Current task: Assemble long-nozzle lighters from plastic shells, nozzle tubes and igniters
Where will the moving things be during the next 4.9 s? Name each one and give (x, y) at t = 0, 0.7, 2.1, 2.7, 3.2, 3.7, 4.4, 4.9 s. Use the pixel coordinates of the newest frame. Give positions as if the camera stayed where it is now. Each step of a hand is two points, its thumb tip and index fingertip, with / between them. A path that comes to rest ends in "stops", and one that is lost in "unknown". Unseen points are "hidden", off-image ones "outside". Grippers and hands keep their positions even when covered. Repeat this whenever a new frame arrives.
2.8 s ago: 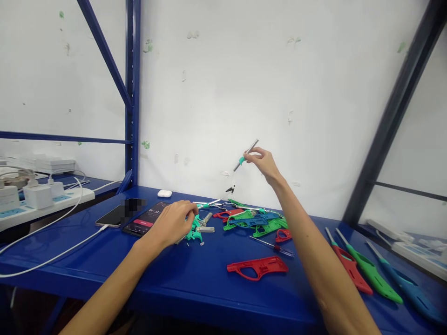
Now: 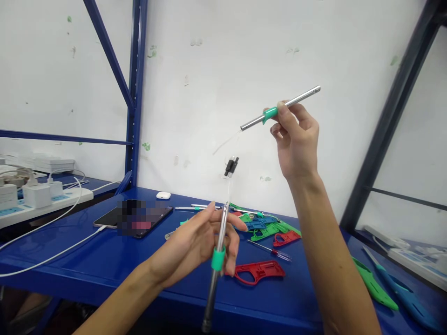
metal nozzle tube with green collar and wires: (279, 109) (249, 127) (306, 112) (285, 124) (278, 137) (275, 141) (209, 194) (187, 183)
metal nozzle tube with green collar and wires: (217, 263) (198, 240) (231, 208) hidden hidden hidden hidden hidden
left hand: (221, 205)/(246, 233) (218, 201)/(228, 224) (236, 215)/(234, 208) (249, 199)/(257, 183) (265, 238)/(261, 237) (252, 233)/(254, 221) (226, 207)/(222, 201) (206, 190)/(203, 185)
right hand: (279, 106)/(273, 110) (245, 124)/(248, 126) (300, 110)/(306, 115) (280, 125)/(283, 127) (275, 140)/(269, 136) (269, 144)/(265, 143) (204, 196)/(209, 199) (212, 198)/(216, 203)

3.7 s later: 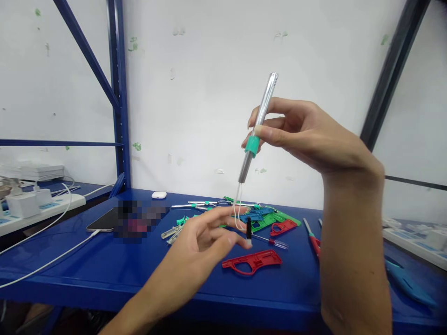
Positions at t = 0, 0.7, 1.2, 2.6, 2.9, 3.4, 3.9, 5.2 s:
metal nozzle tube with green collar and wires: (258, 129) (198, 191) (175, 181) (186, 216) (205, 249) (203, 268) stops
left hand: (241, 227)/(245, 214) (217, 202)/(214, 196) (194, 187)/(193, 182) (203, 214)/(205, 211) (215, 252)/(221, 242) (214, 265)/(224, 266) (213, 267)/(221, 269) (214, 266)/(218, 275)
right hand: (251, 133)/(249, 133) (191, 193)/(199, 196) (201, 194)/(207, 199) (214, 210)/(217, 212) (227, 248)/(233, 249) (232, 266)/(234, 260) (234, 269)/(233, 262) (260, 288)/(241, 265)

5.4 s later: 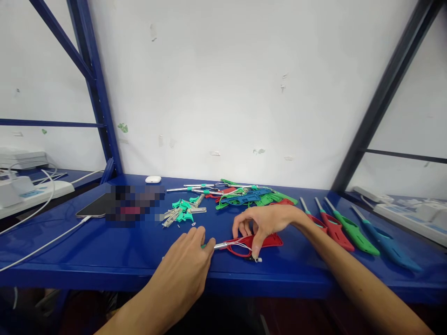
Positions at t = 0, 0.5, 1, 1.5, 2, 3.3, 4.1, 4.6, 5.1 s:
metal nozzle tube with green collar and wires: (197, 249) (192, 248) (188, 245) (182, 241) (182, 242) (187, 242) stops
red lighter shell half: (254, 243) (248, 246) (245, 246) (237, 244) (238, 246) (238, 243) stops
green plastic trigger: hidden hidden hidden hidden hidden (186, 216) (221, 220) (224, 221) (228, 238)
left hand: (204, 251)/(212, 248) (205, 248)/(219, 233) (206, 242)/(213, 249) (200, 240)/(208, 248) (200, 240)/(207, 248) (186, 215)/(192, 212) (221, 221)/(229, 220) (229, 225)/(232, 227) (231, 239)/(230, 239)
right hand: (258, 267)/(238, 241) (249, 266)/(236, 240) (246, 265)/(234, 240) (237, 271)/(225, 241) (238, 254)/(228, 233) (241, 242)/(240, 248) stops

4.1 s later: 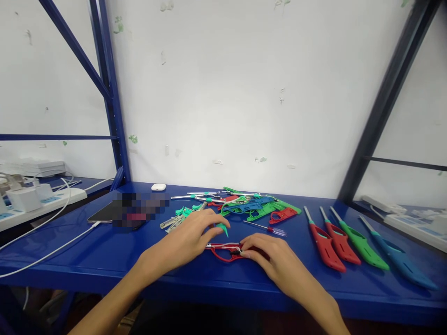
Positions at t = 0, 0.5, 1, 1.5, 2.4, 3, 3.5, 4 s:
green plastic trigger: (222, 228) (224, 228) (229, 246) (231, 250) (237, 242) stops
left hand: (222, 228)/(230, 228) (229, 232)/(232, 235) (232, 247)/(231, 247) (232, 243)/(232, 248) (236, 242)/(241, 241) (235, 239)/(240, 240) (230, 238)/(235, 245) (228, 239)/(235, 243)
right hand: (243, 251)/(242, 256) (243, 250)/(242, 255) (244, 250)/(241, 254) (246, 249)/(244, 255) (257, 239)/(253, 244) (256, 241)/(253, 248) (254, 244)/(250, 249) (250, 242)/(249, 248)

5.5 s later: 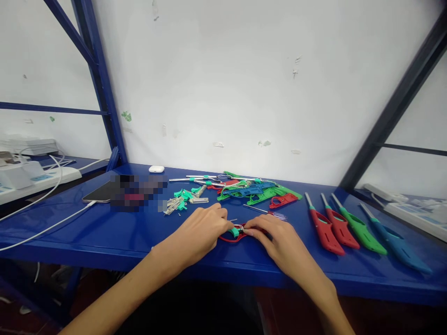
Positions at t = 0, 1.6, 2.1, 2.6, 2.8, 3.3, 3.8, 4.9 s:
metal nozzle tube with green collar and wires: (186, 240) (185, 227) (187, 231) (185, 231) (184, 232) (184, 232) (187, 225) (194, 230)
left hand: (214, 224)/(233, 232) (205, 222)/(209, 229) (203, 231)/(206, 235) (203, 230)/(207, 236) (200, 230)/(207, 237) (197, 230)/(206, 233) (204, 227)/(210, 234) (218, 243)/(210, 242)
right hand: (247, 229)/(244, 233) (241, 243)/(230, 237) (241, 243)/(231, 238) (242, 243)/(231, 238) (243, 243)/(231, 239) (242, 242)/(231, 238) (242, 243)/(227, 231) unknown

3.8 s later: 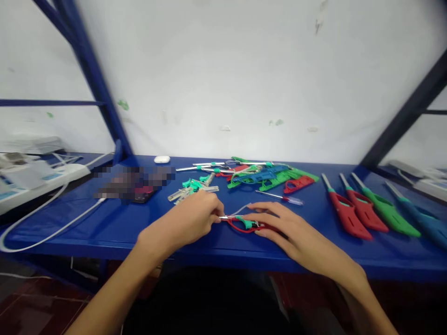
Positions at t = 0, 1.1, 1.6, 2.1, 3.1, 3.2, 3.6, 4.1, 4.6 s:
metal nozzle tube with green collar and wires: (200, 219) (210, 234) (209, 229) (209, 223) (207, 213) (207, 212) (206, 211) (207, 215) (206, 216)
left hand: (216, 218)/(223, 224) (231, 232)/(224, 230) unknown

